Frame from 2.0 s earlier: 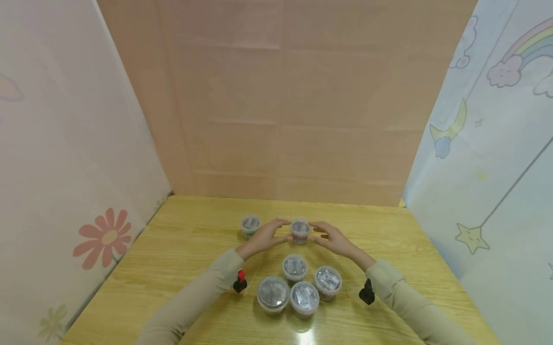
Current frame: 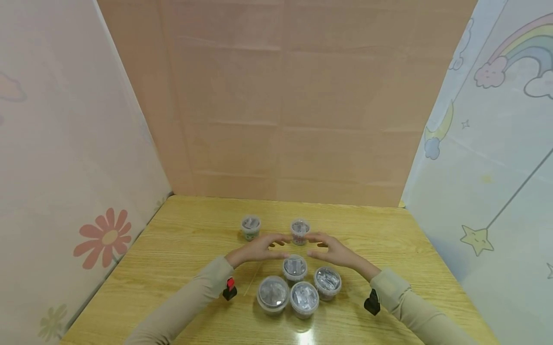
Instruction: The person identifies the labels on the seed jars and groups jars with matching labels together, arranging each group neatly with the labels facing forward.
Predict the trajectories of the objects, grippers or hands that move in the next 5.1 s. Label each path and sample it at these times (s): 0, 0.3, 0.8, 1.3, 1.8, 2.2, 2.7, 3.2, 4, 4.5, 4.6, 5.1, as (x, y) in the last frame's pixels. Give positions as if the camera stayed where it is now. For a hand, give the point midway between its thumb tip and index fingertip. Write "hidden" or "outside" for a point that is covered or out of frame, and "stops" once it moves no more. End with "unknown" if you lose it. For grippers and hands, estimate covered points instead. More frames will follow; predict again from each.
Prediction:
seed jar with teal label: (295, 268) (295, 268) (295, 268) (295, 268) (294, 267) (294, 267) (295, 266) (295, 260) (295, 250) stops
left hand: (294, 250) (293, 254) (294, 261) (295, 266) (295, 269) (294, 269) (294, 266) (293, 258) (296, 247) (294, 247) stops
right hand: (311, 248) (309, 252) (307, 258) (304, 265) (303, 268) (302, 269) (302, 267) (302, 260) (303, 249) stops

